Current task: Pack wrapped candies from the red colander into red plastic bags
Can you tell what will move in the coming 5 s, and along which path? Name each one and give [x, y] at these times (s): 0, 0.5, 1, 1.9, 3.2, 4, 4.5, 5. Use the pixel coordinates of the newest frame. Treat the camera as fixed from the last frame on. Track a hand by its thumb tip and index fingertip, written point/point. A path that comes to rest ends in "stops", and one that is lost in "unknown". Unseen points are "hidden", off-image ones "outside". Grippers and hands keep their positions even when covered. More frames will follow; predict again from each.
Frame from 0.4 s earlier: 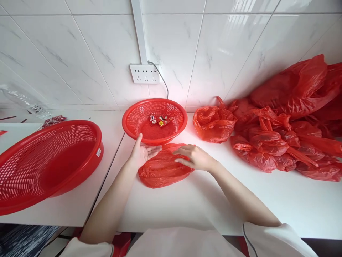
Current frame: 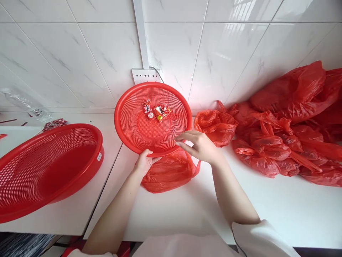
small red colander: [153, 119] [161, 119] [162, 115] [168, 117] [182, 122] [147, 112] [151, 114] [157, 116]
red candy packet with black and white print: [146, 108] [146, 108] [146, 108] [146, 108] [170, 139] [176, 142] [165, 162] [165, 162]
round white-topped candy: [151, 115] [151, 115] [151, 115] [151, 115] [151, 115] [151, 115] [151, 115] [161, 130]
left hand: [153, 151]/[154, 151] [156, 156]/[160, 154] [157, 156]/[161, 149] [160, 160]/[163, 154] [164, 163]/[166, 165] [150, 152]/[153, 148] [153, 153]/[157, 149] [156, 155]/[161, 149]
right hand: [178, 145]/[175, 143] [179, 144]/[176, 143] [162, 163]/[159, 151] [165, 153]/[164, 145] [173, 138]/[172, 140] [178, 136]/[172, 139] [173, 156]/[165, 150] [168, 160]/[162, 150]

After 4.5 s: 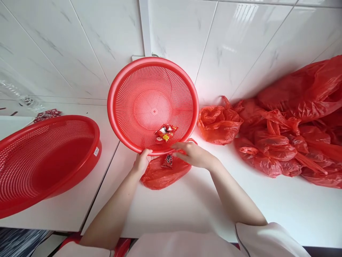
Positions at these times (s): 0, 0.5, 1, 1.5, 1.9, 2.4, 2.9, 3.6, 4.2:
small red colander: [153, 107] [161, 110] [159, 109] [155, 106] [165, 107] [157, 109] [161, 110] [163, 110] [160, 113]
round white-topped candy: [159, 138] [166, 141] [175, 144] [157, 173] stops
red, white and gold snack packet: [165, 133] [165, 133] [165, 133] [165, 133] [164, 146] [174, 131] [182, 130] [180, 126] [178, 131]
right hand: [175, 154]/[167, 147] [169, 158]/[163, 147] [175, 142]/[172, 139] [172, 147]/[164, 142] [168, 162]/[163, 143] [178, 136]/[175, 132] [185, 133]/[183, 135] [180, 137]/[178, 134] [191, 128]/[187, 126]

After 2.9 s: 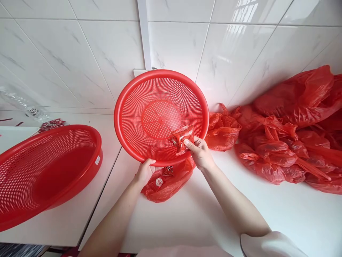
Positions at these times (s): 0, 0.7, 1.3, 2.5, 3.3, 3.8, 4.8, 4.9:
small red colander: [161, 119] [163, 118] [161, 120] [152, 119] [174, 118] [148, 111] [169, 113] [160, 113]
red, white and gold snack packet: [182, 138] [180, 134] [178, 139] [176, 156] [174, 175] stops
small red and white candy: [169, 136] [169, 136] [169, 136] [169, 136] [172, 143] [174, 147] [156, 173] [156, 173]
left hand: [156, 160]/[164, 154] [157, 160]/[164, 153] [156, 159]/[164, 153] [153, 156]/[160, 153] [159, 163]/[162, 163] [151, 157]/[155, 153] [153, 155]/[154, 148] [152, 155]/[154, 148]
right hand: [185, 141]/[183, 143] [181, 145]/[178, 142] [191, 135]/[187, 134] [177, 146]/[178, 145] [172, 154]/[167, 149] [176, 144]/[173, 143] [170, 161]/[167, 152] [172, 160]/[167, 158]

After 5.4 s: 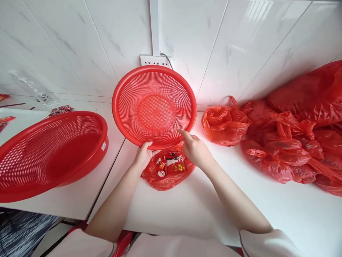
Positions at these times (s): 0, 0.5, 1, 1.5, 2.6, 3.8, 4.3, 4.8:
red plastic bag: [168, 169] [168, 169] [169, 165] [173, 168] [208, 182] [195, 161] [194, 162] [196, 167]
small red colander: [154, 109] [148, 105] [141, 116] stops
red, white and gold snack packet: [176, 165] [176, 165] [176, 165] [176, 165] hidden [180, 156] [187, 146] [186, 140]
left hand: [152, 142]/[155, 141] [139, 139]/[142, 136] [133, 132]/[141, 134] [141, 173]/[135, 183] [144, 137]/[136, 124] [179, 149]/[184, 145] [177, 131]/[180, 132] [187, 143]/[185, 138]
right hand: [187, 144]/[179, 130] [181, 141]/[183, 121] [193, 143]/[192, 134] [204, 138]/[198, 132] [263, 126]/[258, 118] [183, 158]/[180, 160] [194, 138]/[192, 142] [198, 132]/[196, 135]

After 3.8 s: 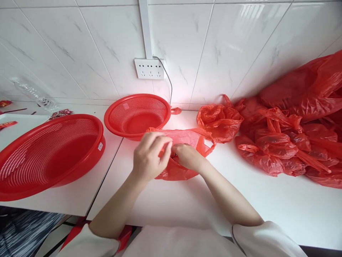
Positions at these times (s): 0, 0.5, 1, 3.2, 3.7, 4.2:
red plastic bag: [179, 155] [176, 156] [173, 168] stops
red, white and gold snack packet: [174, 153] [180, 144] [177, 138] [186, 129] stops
left hand: [168, 146]/[172, 142] [165, 130]/[168, 130] [177, 141]/[176, 136] unknown
right hand: [176, 156]/[173, 157] [186, 136]/[184, 140] [186, 129]/[185, 133] [193, 128]/[192, 129] [192, 130]/[192, 131] [195, 127]/[192, 125]

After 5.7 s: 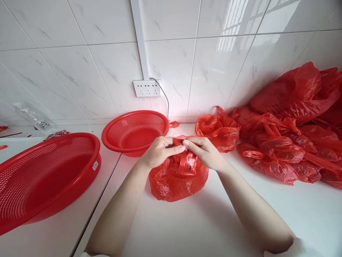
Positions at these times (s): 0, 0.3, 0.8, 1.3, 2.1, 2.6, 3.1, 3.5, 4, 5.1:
red, white and gold snack packet: [183, 157] [183, 159] [180, 158] [180, 155] [186, 148] [187, 149] [189, 145] [191, 145] [183, 145] [185, 133]
left hand: [186, 147]/[188, 154] [188, 147]/[186, 152] [185, 147]/[175, 152] [183, 140]/[169, 151] [185, 151]/[173, 156] [185, 147]/[174, 155] [191, 150]/[184, 150] [194, 163]/[190, 157] [188, 153]/[186, 156] [184, 142]/[180, 149]
right hand: [185, 142]/[192, 154] [185, 146]/[195, 157] [183, 142]/[185, 151] [183, 143]/[186, 149] [190, 135]/[191, 142] [192, 132]/[190, 142] [189, 137]/[189, 142] [189, 136]/[197, 132] [191, 131]/[188, 138] [187, 138]/[186, 136]

